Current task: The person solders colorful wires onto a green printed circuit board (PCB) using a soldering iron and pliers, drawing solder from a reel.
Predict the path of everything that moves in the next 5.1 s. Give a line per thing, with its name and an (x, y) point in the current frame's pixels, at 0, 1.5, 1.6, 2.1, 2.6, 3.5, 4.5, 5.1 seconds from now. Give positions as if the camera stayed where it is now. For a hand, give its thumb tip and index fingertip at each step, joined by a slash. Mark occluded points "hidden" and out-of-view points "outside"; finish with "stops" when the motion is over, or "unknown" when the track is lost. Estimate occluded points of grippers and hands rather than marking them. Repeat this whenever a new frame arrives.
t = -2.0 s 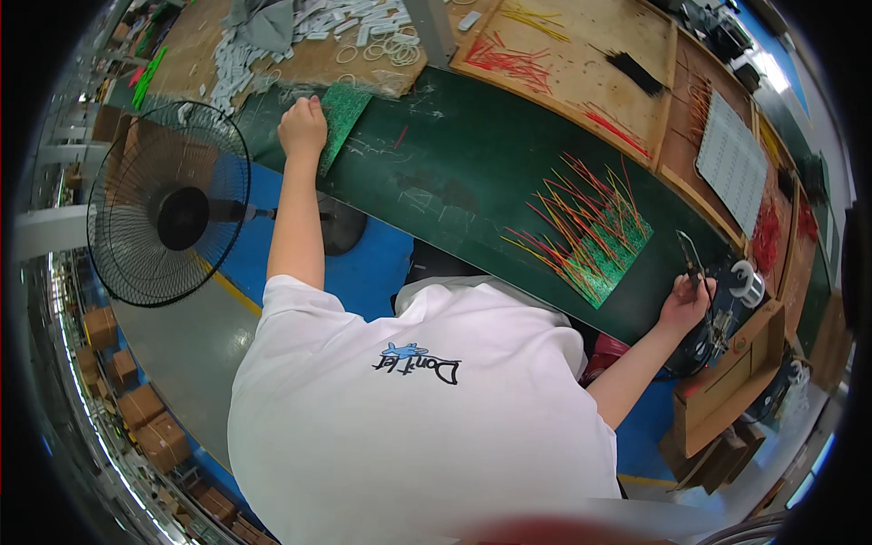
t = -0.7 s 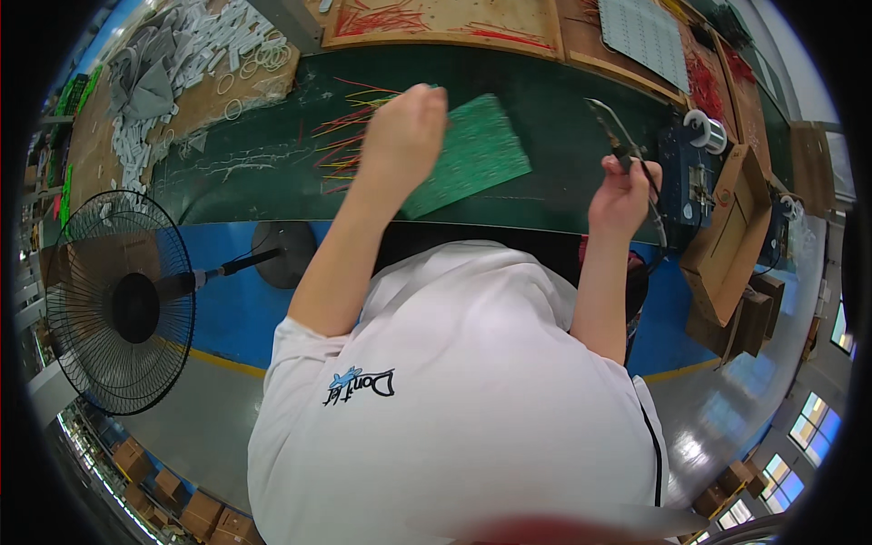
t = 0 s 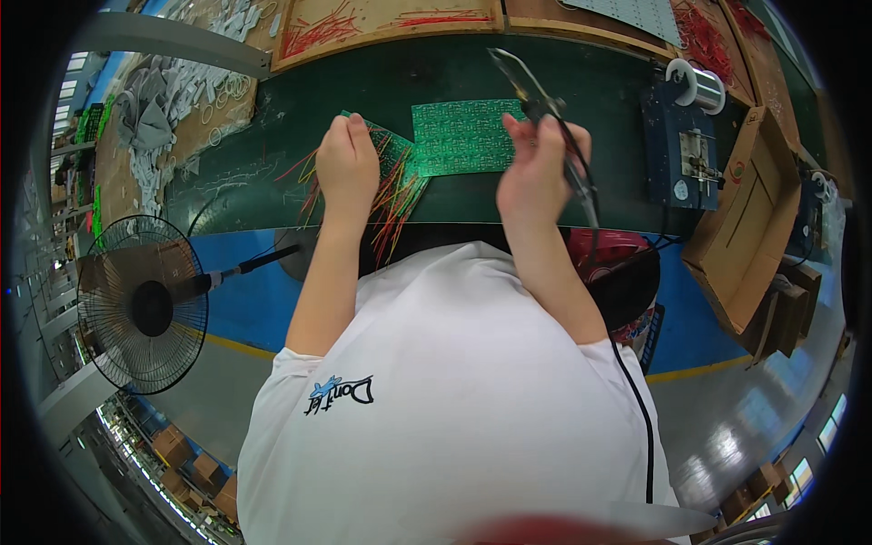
soldering iron with solder feed tube: (542, 117) (646, 135) (650, 139) (575, 114) (498, 189) (488, 189) (498, 177) (478, 173)
green circuit board with few or no wires: (470, 136) (554, 131) (566, 104) stops
green circuit board with many red and yellow wires: (383, 163) (365, 130) (365, 130) (377, 127) (389, 150) stops
bunch of short red wires: hidden (481, 130) (424, 132) (414, 161) (405, 187) (408, 183) hidden hidden
left hand: (362, 110)/(362, 130) (462, 101)/(445, 129) (420, 111)/(404, 136) (393, 148)/(382, 152) (407, 182)/(392, 188) (411, 181)/(392, 184) (400, 159)/(392, 159) (392, 179)/(389, 166)
right hand: (548, 122)/(552, 126) (646, 156)/(651, 157) (643, 152)/(649, 155) (583, 122)/(593, 124) (496, 190)/(524, 183) (488, 192)/(516, 179) (506, 180)/(521, 164) (482, 175)/(501, 157)

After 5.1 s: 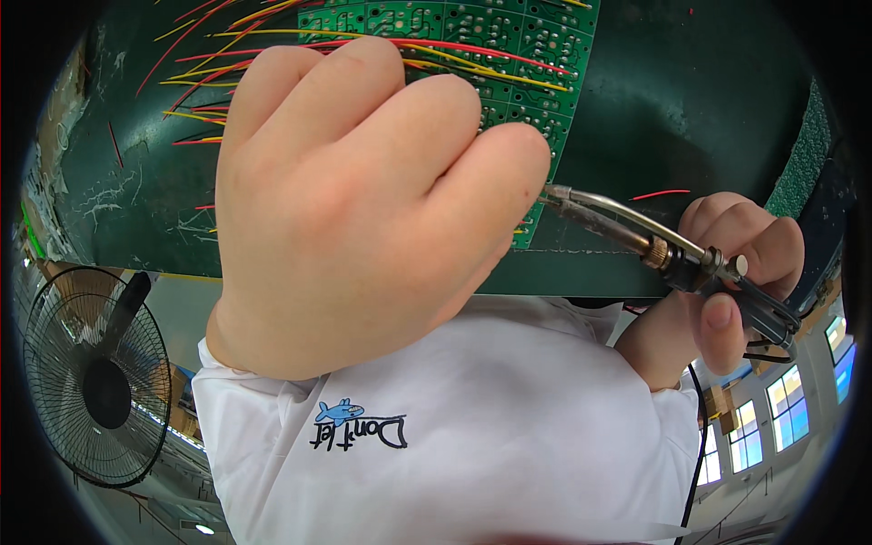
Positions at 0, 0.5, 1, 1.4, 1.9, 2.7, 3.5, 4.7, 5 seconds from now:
soldering iron with solder feed tube: (683, 266) (685, 263) (706, 258) (740, 248) (721, 228) (717, 216) (740, 211) (732, 211) (730, 210)
bunch of short red wires: hidden hidden (437, 142) (529, 102) hidden hidden outside hidden hidden
left hand: (450, 189)/(451, 167) (457, 192)/(440, 188) (462, 167)/(403, 143) (465, 73)/(478, 61) (448, 132)/(486, 104) (501, 118)/(550, 83) outside (441, 116)/(523, 94) (435, 117)/(504, 96)
right hand: (705, 311)/(741, 279) (708, 310)/(744, 276) (731, 301)/(751, 263) (774, 292)/(784, 256) (750, 278)/(779, 240) (747, 270)/(781, 233) (778, 265)/(787, 229) (760, 261)/(789, 219) (759, 263)/(786, 215)

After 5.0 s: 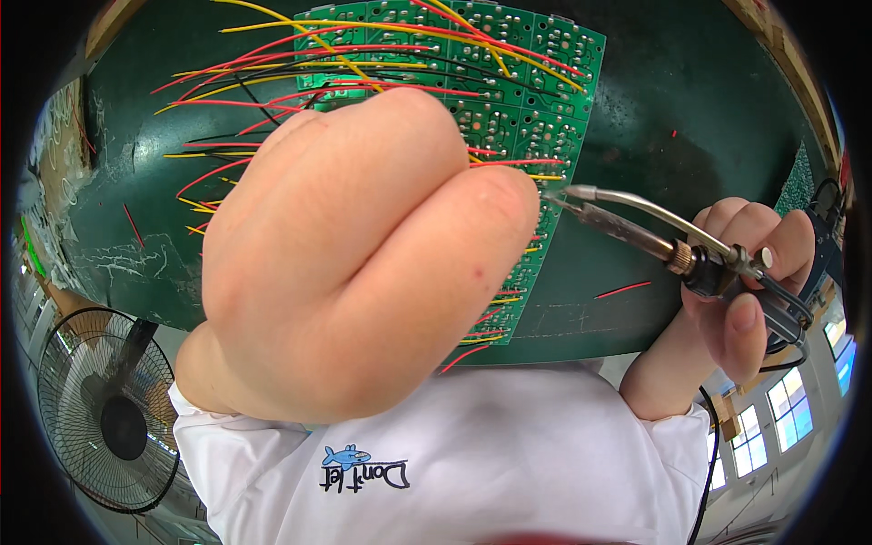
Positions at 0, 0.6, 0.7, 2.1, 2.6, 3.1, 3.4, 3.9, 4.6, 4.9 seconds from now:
soldering iron with solder feed tube: (703, 268) (707, 267) (706, 268) (714, 223) (741, 238) (802, 291) (776, 330) (767, 404) (717, 367) (694, 361)
green circuit board with few or no wires: (798, 189) (798, 189) (798, 189) (798, 189) (798, 189) (798, 189) (798, 189) (761, 210) (721, 310) (721, 310)
bunch of short red wires: hidden hidden (317, 161) hidden hidden hidden hidden hidden (629, 334) hidden
left hand: (422, 201)/(484, 189) (411, 206)/(435, 197) (271, 186)/(244, 161) (404, 148)/(528, 124) (408, 140)/(516, 123) (329, 39)/(373, 17) unknown
right hand: (728, 318)/(760, 269) (740, 309)/(754, 271) (745, 303)/(754, 273) (748, 280)/(770, 231) (775, 282)/(788, 235) (819, 335)/(818, 323) (782, 359)/(780, 351) (759, 423)/(758, 419) (730, 388)/(735, 377) (706, 387)/(721, 365)

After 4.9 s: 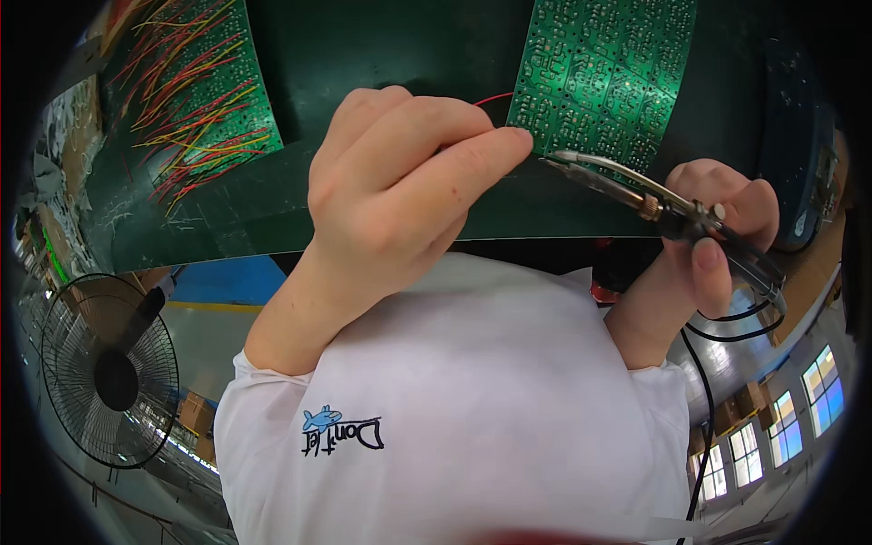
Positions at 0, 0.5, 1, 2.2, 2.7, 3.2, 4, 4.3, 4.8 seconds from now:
soldering iron with solder feed tube: (674, 221) (664, 218) (663, 219) (674, 213) (660, 210) (660, 212) (671, 215) stops
bunch of short red wires: hidden hidden hidden hidden hidden (447, 149) (449, 150) (448, 151) (488, 123)
left hand: (454, 139)/(511, 136) (448, 153)/(508, 134) (454, 161)/(516, 139) (463, 137)/(510, 131) (459, 131)/(510, 130) (459, 140)/(514, 132) (459, 140)/(514, 132) (459, 140)/(514, 132) (467, 130)/(509, 126)
right hand: (703, 250)/(722, 229) (686, 254)/(715, 232) (684, 256)/(715, 230) (702, 256)/(726, 224) (686, 248)/(716, 225) (686, 254)/(716, 223) (698, 257)/(725, 227) stops

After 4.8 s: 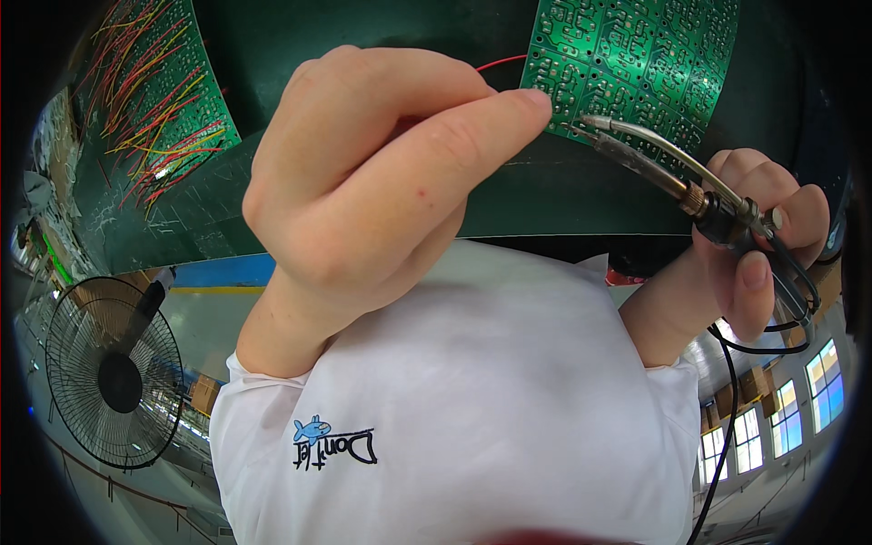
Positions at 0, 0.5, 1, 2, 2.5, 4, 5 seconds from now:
soldering iron with solder feed tube: (717, 218) (737, 191) (728, 195) (753, 190) (735, 139) (757, 150) (796, 136)
bunch of short red wires: (493, 97) (555, 58) (539, 54) (505, 47) outside hidden outside
left hand: (466, 106)/(522, 102) (494, 39)/(536, 19) (453, 65)/(522, 52) (415, 42)/(470, 12) outside (442, 16)/outside unknown
right hand: (743, 276)/(770, 236) (773, 243)/(793, 209) (763, 248)/(790, 212) (792, 249)/(799, 204) (782, 192)/(790, 154) (797, 215)/(815, 165) unknown

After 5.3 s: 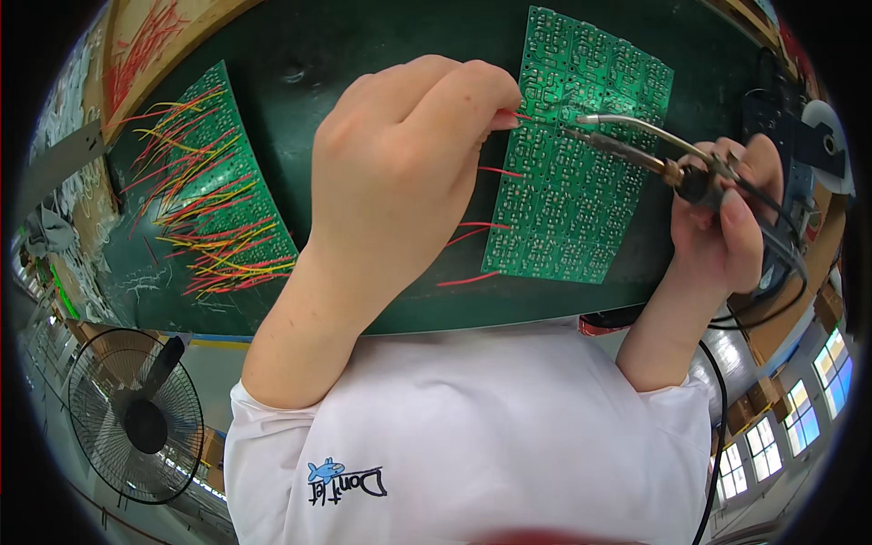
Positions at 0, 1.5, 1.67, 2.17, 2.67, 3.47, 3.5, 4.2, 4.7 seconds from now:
soldering iron with solder feed tube: (694, 183) (688, 175) (689, 171) (674, 174) (666, 175) (676, 177) (678, 178) (690, 167) (702, 137)
bunch of short red wires: (516, 116) (502, 118) (488, 108) (514, 121) (517, 121) (512, 120) (514, 120) (447, 62) (516, 55)
left hand: (481, 97)/(496, 100) (463, 108)/(484, 103) (450, 97)/(469, 87) (470, 102)/(491, 98) (471, 106)/(493, 101) (474, 107)/(492, 101) (475, 108)/(491, 101) (388, 57)/(446, 26) (474, 38)/(492, 33)
right hand: (727, 187)/(734, 178) (728, 193)/(732, 174) (729, 194)/(731, 173) (709, 196)/(720, 177) (701, 194)/(715, 178) (718, 203)/(726, 179) (719, 204)/(727, 179) (736, 186)/(736, 168) (747, 158)/(744, 141)

